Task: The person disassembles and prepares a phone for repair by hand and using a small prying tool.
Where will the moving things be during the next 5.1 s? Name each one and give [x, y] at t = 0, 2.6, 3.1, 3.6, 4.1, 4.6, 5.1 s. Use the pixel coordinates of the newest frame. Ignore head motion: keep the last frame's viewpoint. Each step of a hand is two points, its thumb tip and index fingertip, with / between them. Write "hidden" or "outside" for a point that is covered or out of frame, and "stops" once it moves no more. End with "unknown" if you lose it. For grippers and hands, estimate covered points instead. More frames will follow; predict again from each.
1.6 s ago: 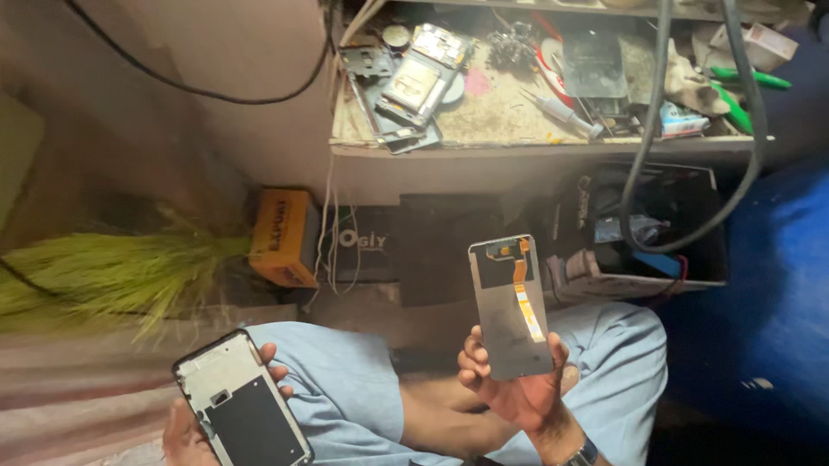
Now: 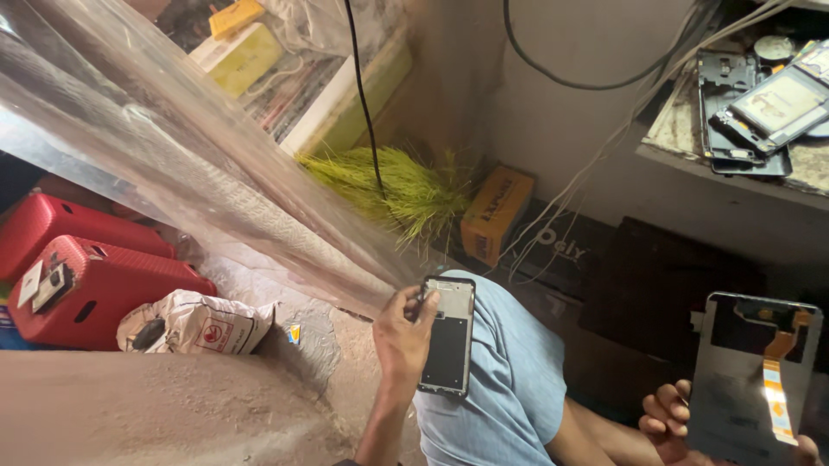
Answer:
phone body with exposed midframe: [447, 335] [449, 330] [449, 330] [449, 330] [449, 330] [449, 330] [436, 315]
display panel with orange flex cable: [754, 382] hidden hidden hidden [794, 408] [788, 405] [754, 405]
left hand: [436, 295]/[422, 291] [515, 326]/[521, 343] [340, 366]/[344, 354] [378, 377]/[363, 382] [333, 371]/[338, 361] [358, 329]/[352, 320] [472, 312]/[467, 307]

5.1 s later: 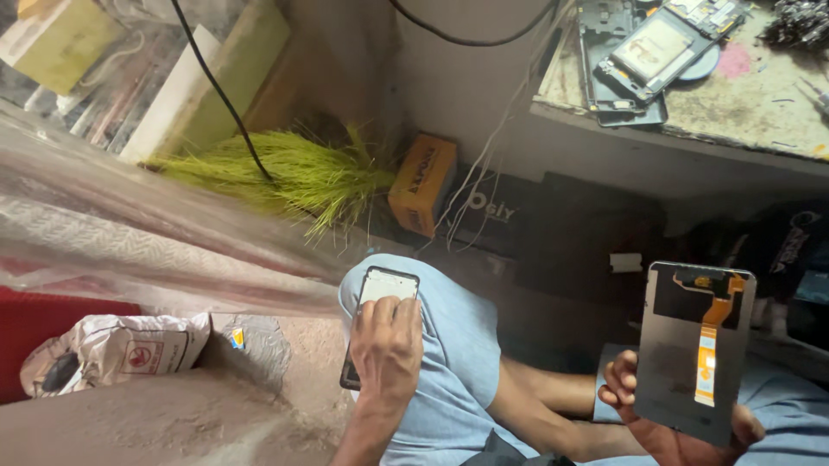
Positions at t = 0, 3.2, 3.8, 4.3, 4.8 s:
phone body with exposed midframe: [381, 317] hidden [354, 292] [414, 314] [545, 281]
display panel with orange flex cable: [694, 352] [805, 138] stops
right hand: [756, 424]/[652, 348] [411, 320]/[406, 304] [401, 302]/[396, 296] [475, 289]/[469, 290] [602, 321]/[600, 316]

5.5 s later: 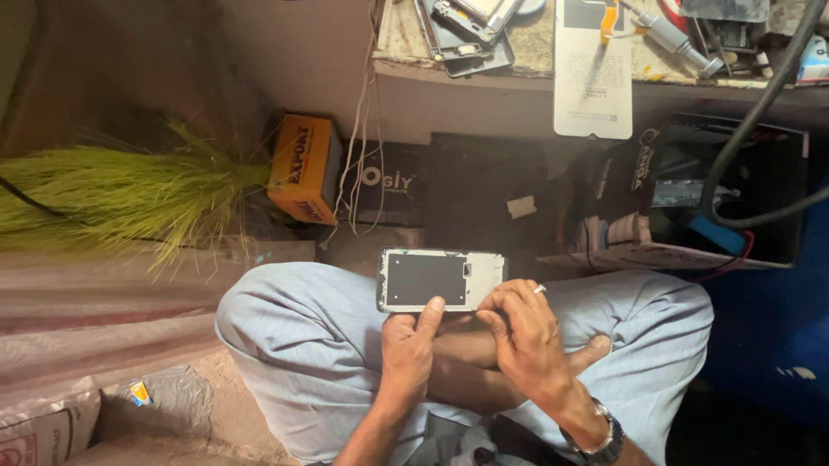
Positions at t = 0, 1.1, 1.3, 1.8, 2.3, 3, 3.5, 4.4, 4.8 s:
phone body with exposed midframe: [442, 281] [436, 278] [442, 281] [437, 279] [406, 268] [435, 280] [462, 291] [493, 312] [491, 316]
small thin prying stick: [497, 308] [470, 305] [473, 310] [490, 313] [523, 332] [485, 310] hidden hidden hidden
left hand: [438, 301]/[455, 297] [435, 300]/[447, 313] [439, 306]/[450, 315] [433, 299]/[449, 296] [405, 288]/[426, 289] [428, 302]/[443, 298] [445, 310]/[464, 312] stops
right hand: [481, 313]/[488, 309] [480, 322]/[476, 300] [479, 318]/[478, 302] [496, 316]/[495, 307] [540, 338]/[532, 333] [492, 321]/[495, 305] [573, 339]/[584, 331] [520, 337]/[499, 322] [518, 338]/[496, 325]

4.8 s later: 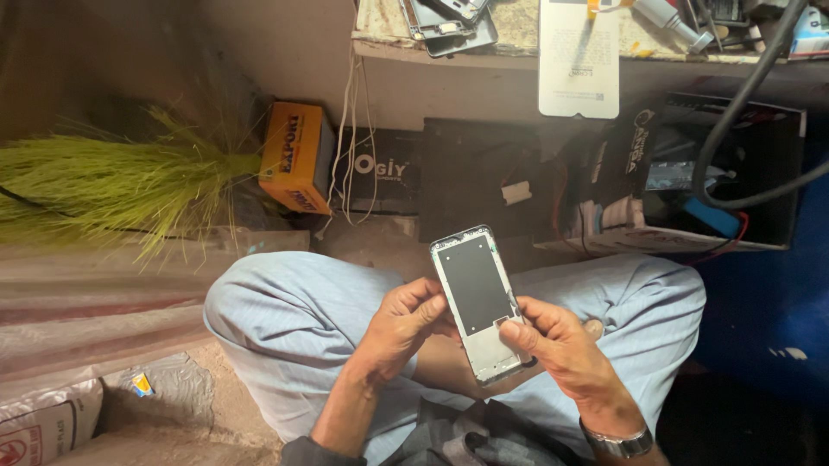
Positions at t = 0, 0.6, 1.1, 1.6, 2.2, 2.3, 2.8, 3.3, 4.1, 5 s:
phone body with exposed midframe: [483, 304] [484, 309] [470, 297] [465, 311] [467, 330] [470, 344] [472, 349] [468, 353] [463, 345] [473, 343]
left hand: [441, 298]/[458, 298] [462, 303]/[472, 303] [447, 299]/[451, 296] [430, 281]/[432, 265] [427, 280]/[428, 267] [433, 287]/[433, 276] [443, 300]/[440, 283] [440, 302]/[436, 285] [441, 302]/[434, 283] [445, 308]/[438, 287]
right hand: [510, 326]/[489, 313] [490, 324]/[469, 330] [497, 315]/[478, 302] [498, 325]/[477, 315] [493, 324]/[486, 300] [489, 306]/[490, 276] [469, 279]/[474, 266] [468, 285]/[471, 271] [473, 282]/[471, 269] [476, 278]/[473, 270]

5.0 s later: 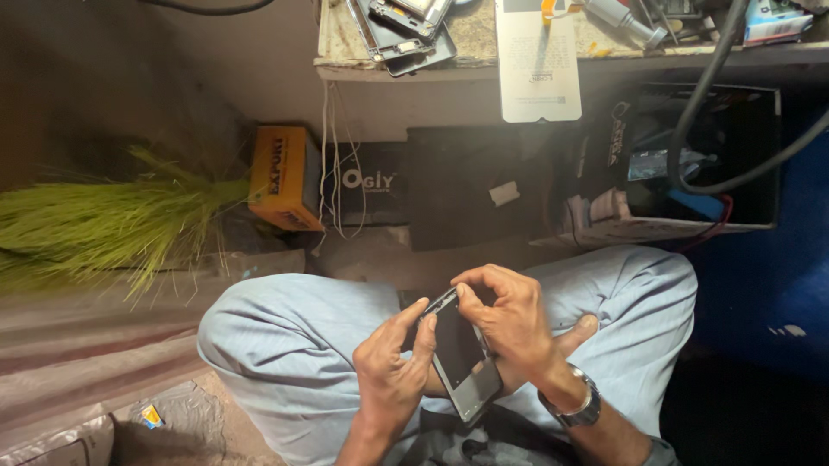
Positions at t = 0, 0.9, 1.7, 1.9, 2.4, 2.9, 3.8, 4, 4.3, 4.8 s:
phone body with exposed midframe: [462, 355] [458, 355] [456, 339] [454, 338] [455, 334] [447, 319] [511, 332] [505, 328] [490, 329] [487, 327]
small thin prying stick: [455, 286] [450, 285] [509, 304] [513, 312] hidden hidden hidden hidden hidden hidden
left hand: [431, 322]/[423, 302] [421, 315]/[414, 300] [412, 300]/[408, 284] [414, 296]/[410, 281] [413, 293]/[407, 280] [403, 288]/[397, 275] [478, 322]/[472, 296] [475, 318]/[470, 295] [470, 326]/[466, 301] [466, 325]/[460, 298]
right hand: [461, 289]/[458, 281] [450, 290]/[457, 279] [519, 295]/[519, 295] [524, 306]/[519, 311] [540, 345]/[529, 350] [622, 370]/[610, 381] [515, 305]/[512, 297] [482, 300]/[484, 288] [466, 298]/[476, 291] [464, 298]/[472, 292]

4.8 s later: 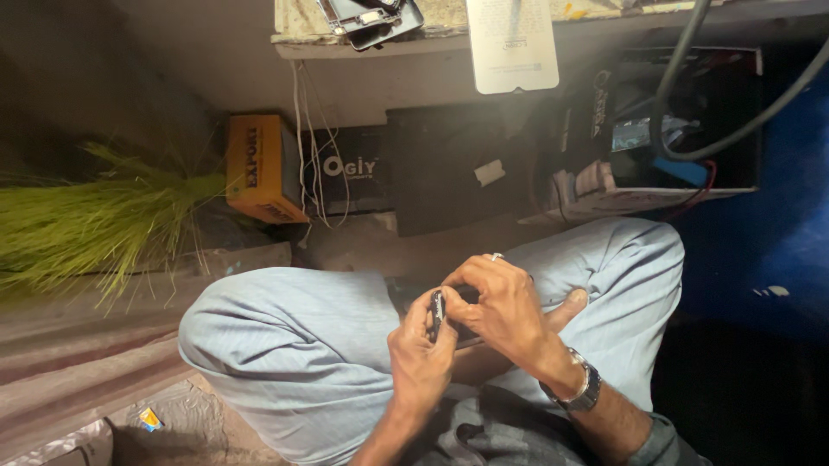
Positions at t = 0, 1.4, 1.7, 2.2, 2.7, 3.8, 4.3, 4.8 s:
phone body with exposed midframe: [470, 320] [473, 314] [467, 317] [466, 319] [469, 320] [475, 319] [467, 312] [445, 298]
left hand: [449, 319]/[441, 292] [443, 307]/[441, 290] [445, 311]/[438, 289] [446, 313]/[434, 289] [446, 312]/[435, 290] [449, 315]/[436, 289] [438, 312]/[425, 289] [412, 304]/[400, 286]
right hand: [443, 294]/[451, 286] [467, 283]/[463, 272] [446, 288]/[459, 283] [451, 289]/[458, 282] [456, 291]/[456, 282] [476, 287]/[475, 280] [498, 268]/[492, 249] [531, 120]/[499, 118]

